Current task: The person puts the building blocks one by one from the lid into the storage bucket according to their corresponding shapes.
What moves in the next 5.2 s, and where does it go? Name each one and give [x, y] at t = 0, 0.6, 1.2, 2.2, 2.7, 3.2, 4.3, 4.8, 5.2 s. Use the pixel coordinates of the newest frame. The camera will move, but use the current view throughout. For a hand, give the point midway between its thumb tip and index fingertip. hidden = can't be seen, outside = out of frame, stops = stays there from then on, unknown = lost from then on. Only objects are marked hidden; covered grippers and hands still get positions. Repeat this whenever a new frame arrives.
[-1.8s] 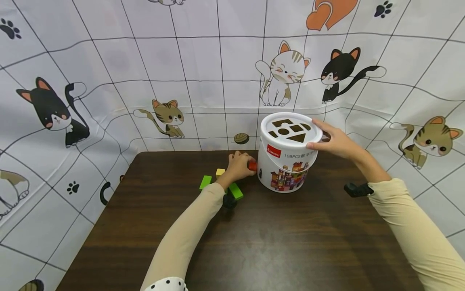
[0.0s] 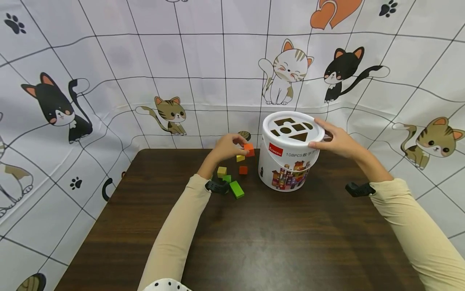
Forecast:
orange cube block: [248, 150] [257, 120] [289, 116] [300, 119] [300, 121] hidden hidden hidden hidden
left hand: [245, 148] [253, 121] [285, 117] [296, 120] [297, 123] [296, 123] [287, 118] [263, 118] [250, 146]

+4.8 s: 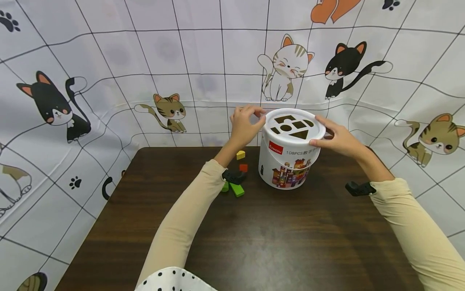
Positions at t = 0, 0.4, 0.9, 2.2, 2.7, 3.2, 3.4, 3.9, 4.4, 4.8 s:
orange triangular block: [243, 168] [243, 168] [243, 168] [243, 165] [246, 146] [254, 120] [269, 120] [293, 126] [300, 126] [300, 128]
left hand: [262, 116] [250, 143] [243, 164] [245, 165] [245, 146] [255, 121] [269, 121] [291, 126] [298, 126] [298, 128]

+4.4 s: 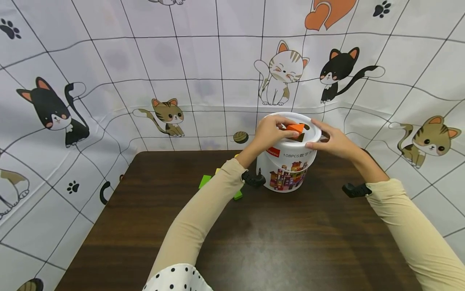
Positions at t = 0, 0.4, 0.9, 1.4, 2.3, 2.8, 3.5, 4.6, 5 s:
left hand: [294, 129] [294, 131] [293, 134] [287, 126] [250, 130] [241, 147] [236, 155] [241, 162] [241, 155]

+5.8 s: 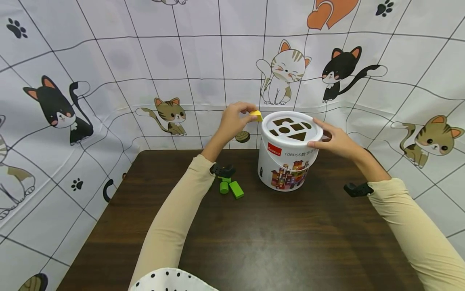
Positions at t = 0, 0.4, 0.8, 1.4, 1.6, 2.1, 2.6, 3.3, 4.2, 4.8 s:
yellow half-round block: [256, 116] [282, 114] [298, 115] [303, 118] [305, 120] [307, 121] [308, 121] hidden hidden hidden
left hand: [255, 114] [282, 112] [297, 114] [303, 118] [304, 119] [306, 120] [306, 120] [308, 120] [284, 117] [240, 140]

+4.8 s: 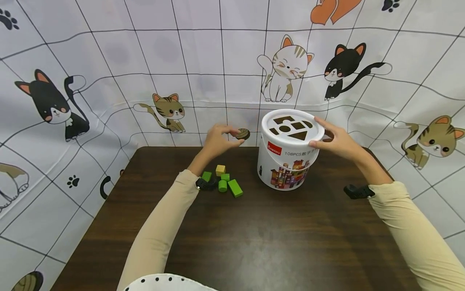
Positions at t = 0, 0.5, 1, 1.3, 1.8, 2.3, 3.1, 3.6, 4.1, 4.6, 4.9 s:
yellow cube block: [220, 170] [220, 170] [221, 170] [220, 169] [221, 166] [229, 147] [277, 113] [295, 117] [299, 119] stops
left hand: [239, 138] [221, 161] [219, 169] [219, 170] [220, 166] [227, 147] [275, 113] [294, 116] [297, 119] stops

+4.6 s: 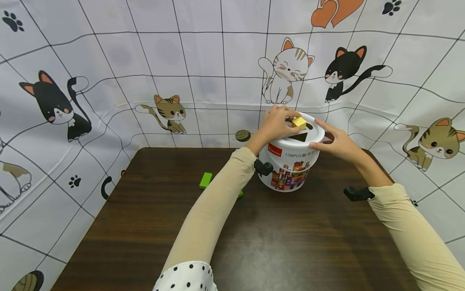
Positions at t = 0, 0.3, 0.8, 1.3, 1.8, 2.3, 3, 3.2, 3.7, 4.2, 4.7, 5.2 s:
green rectangular block: [241, 194] [241, 194] [241, 194] [241, 194] [241, 194] [241, 194] [237, 190] [238, 189] [245, 184] [247, 167] [253, 149] [265, 124]
left hand: [297, 123] [297, 123] [297, 120] [283, 122] [253, 140] [240, 178] [237, 192] [239, 192] [245, 185] [246, 168] [253, 145] [264, 120]

